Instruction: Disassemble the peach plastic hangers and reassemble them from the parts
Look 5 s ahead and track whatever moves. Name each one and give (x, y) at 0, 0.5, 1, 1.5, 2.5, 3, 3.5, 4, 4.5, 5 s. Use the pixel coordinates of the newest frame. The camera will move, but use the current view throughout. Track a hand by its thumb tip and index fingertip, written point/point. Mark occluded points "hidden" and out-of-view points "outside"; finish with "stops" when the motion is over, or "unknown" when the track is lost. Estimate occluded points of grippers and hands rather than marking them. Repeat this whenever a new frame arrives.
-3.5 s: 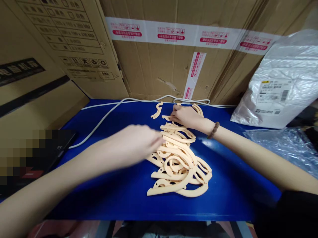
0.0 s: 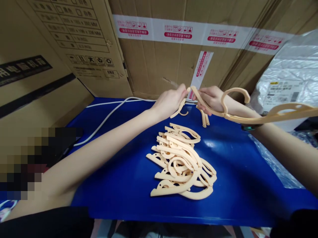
peach folding hanger: (226, 115) (237, 118) (187, 94) (178, 107) (179, 108) (191, 92) (200, 99) (221, 109) (232, 110) (195, 95)
peach curved hanger arm: hidden hidden hidden (212, 114) (205, 116) stops
left hand: (185, 91)/(183, 95) (174, 99)/(171, 98) (191, 109)/(194, 98) (184, 112)/(185, 108) (191, 94)/(181, 102) (183, 88)/(182, 94) (191, 98)/(190, 103) (189, 102)/(186, 109) (184, 109)/(181, 111) (190, 92)/(191, 100)
right hand: (197, 95)/(197, 102) (218, 89)/(210, 90) (204, 99)/(203, 93) (201, 103)/(199, 110) (197, 106)/(206, 106) (198, 91)/(198, 94) (202, 102)/(203, 102) (212, 101)/(210, 107) (218, 95)/(217, 99) (212, 95)/(214, 93)

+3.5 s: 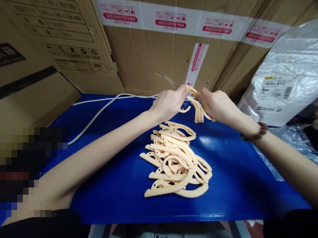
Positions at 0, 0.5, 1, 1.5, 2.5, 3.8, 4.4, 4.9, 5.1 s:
peach folding hanger: (195, 94) (217, 104) (228, 105) (190, 89) (205, 90) (203, 110) (203, 110) hidden hidden
peach folding hanger: (182, 130) (182, 130) (182, 130) (182, 130) (182, 130) (182, 130) (180, 128) (204, 88) (210, 94)
left hand: (186, 93)/(185, 98) (184, 97)/(181, 105) (180, 105)/(176, 107) (184, 87)/(186, 95) (169, 95)/(167, 100) (182, 120)/(187, 107) (172, 122)/(171, 121) (191, 67)/(192, 80) (193, 74)/(192, 81)
right hand: (197, 97)/(199, 98) (208, 96)/(206, 102) (214, 89)/(212, 94) (208, 90)/(210, 87) (206, 93)/(205, 93) (204, 116)/(201, 112) (178, 121)/(178, 122) (200, 71)/(199, 72) (202, 81)/(199, 83)

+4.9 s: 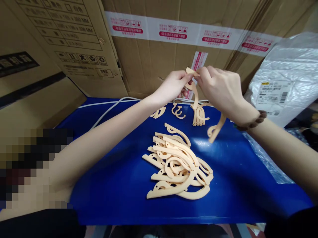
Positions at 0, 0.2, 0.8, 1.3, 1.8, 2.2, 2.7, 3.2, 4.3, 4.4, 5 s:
peach folding hanger: (204, 93) (209, 98) (235, 121) (189, 83) (181, 104) (172, 101) (170, 106) (190, 87) (204, 103) (204, 99) (187, 96)
peach curved hanger arm: hidden hidden hidden hidden (203, 103) (212, 114) (203, 114) stops
left hand: (191, 73)/(193, 85) (194, 80)/(193, 86) (166, 100)/(163, 98) (191, 99)/(192, 94) (179, 114)/(186, 107) (183, 94)/(180, 102) (183, 89)/(177, 103) (182, 83)/(178, 96) (179, 107)/(174, 109) (181, 97)/(177, 106) (187, 90)/(186, 100)
right hand: (200, 77)/(199, 78) (202, 86)/(199, 88) (215, 88)/(210, 92) (215, 87)/(217, 82) (204, 100)/(201, 104) (208, 108)/(210, 109) (200, 110)/(202, 114) (195, 93)/(194, 96) (215, 89)/(217, 86) (217, 88)/(223, 84) (193, 98)/(190, 98)

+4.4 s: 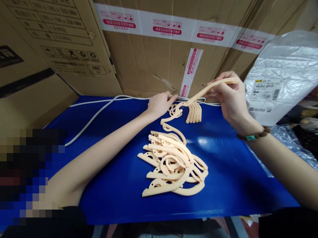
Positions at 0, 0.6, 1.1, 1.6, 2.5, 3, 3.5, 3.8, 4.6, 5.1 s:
peach folding hanger: (199, 96) (182, 93) (209, 97) (202, 112) (200, 113) (200, 113) hidden hidden hidden hidden
peach folding hanger: (175, 171) (175, 171) (175, 171) (175, 171) (175, 167) (176, 156) (197, 138) (210, 122) (234, 118) (185, 85)
peach hanger end piece: hidden hidden hidden hidden hidden hidden hidden hidden (151, 107) (145, 105)
left hand: (177, 94)/(173, 104) (182, 87)/(181, 97) (165, 99)/(163, 103) (184, 117)/(184, 109) (178, 112)/(179, 110) (178, 128)/(177, 121) (182, 101)/(185, 108) (187, 83)/(184, 97) (152, 100)/(148, 101) (183, 105)/(186, 104)
right hand: (212, 85)/(218, 80) (188, 95)/(186, 95) (208, 97)/(208, 97) (206, 116)/(202, 116) (171, 150)/(173, 144) (184, 136)/(180, 127) (194, 116)/(192, 105) (197, 93)/(195, 93) (205, 91)/(198, 97) (213, 87)/(223, 82)

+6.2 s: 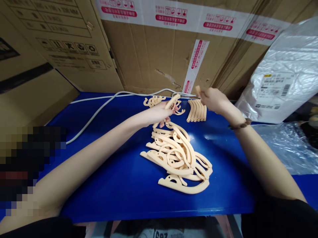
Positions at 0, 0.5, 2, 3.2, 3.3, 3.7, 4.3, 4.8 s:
peach folding hanger: (170, 106) (163, 103) (212, 99) (182, 89) (182, 91) (182, 91) (212, 96) (206, 111)
peach curved hanger arm: (200, 93) (207, 110) (203, 111) stops
peach hanger hook: hidden hidden (176, 99) (179, 108) stops
left hand: (174, 113)/(178, 108) (171, 107)/(173, 101) (174, 96)/(177, 104) (178, 82)/(182, 94) (178, 83)/(181, 95) (181, 87)/(178, 93) (163, 96)/(160, 94) (163, 106)/(164, 99)
right hand: (199, 94)/(199, 99) (208, 104)/(206, 110) (203, 76)/(197, 81) (190, 94)/(187, 96) (186, 93)/(186, 100) (183, 92)/(184, 102) (211, 98)/(209, 96) (212, 114)/(206, 113)

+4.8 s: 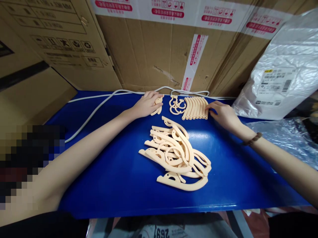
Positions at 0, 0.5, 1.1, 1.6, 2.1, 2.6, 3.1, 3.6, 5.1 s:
peach folding hanger: (177, 150) (177, 150) (177, 150) (177, 149) (203, 106) (214, 106) (219, 100) (167, 78) (169, 100)
peach hanger end piece: (158, 104) (154, 98) (154, 98) hidden hidden hidden hidden hidden hidden
peach hanger end piece: hidden hidden hidden hidden hidden (152, 91) (151, 105) stops
left hand: (161, 104)/(163, 96) (178, 115)/(180, 101) (174, 113)/(172, 105) (175, 101)/(174, 100) (174, 79)/(169, 93) (156, 87)/(151, 94) (148, 97)/(140, 101) (174, 92)/(176, 87) (172, 106)/(170, 105)
right hand: (212, 111)/(205, 110) (210, 112)/(204, 108) (207, 113)/(202, 105) (173, 138)/(177, 129) (186, 82)/(185, 81) (190, 83)/(187, 87) (208, 70)/(201, 68) (190, 84)/(195, 74) (187, 97)/(188, 97)

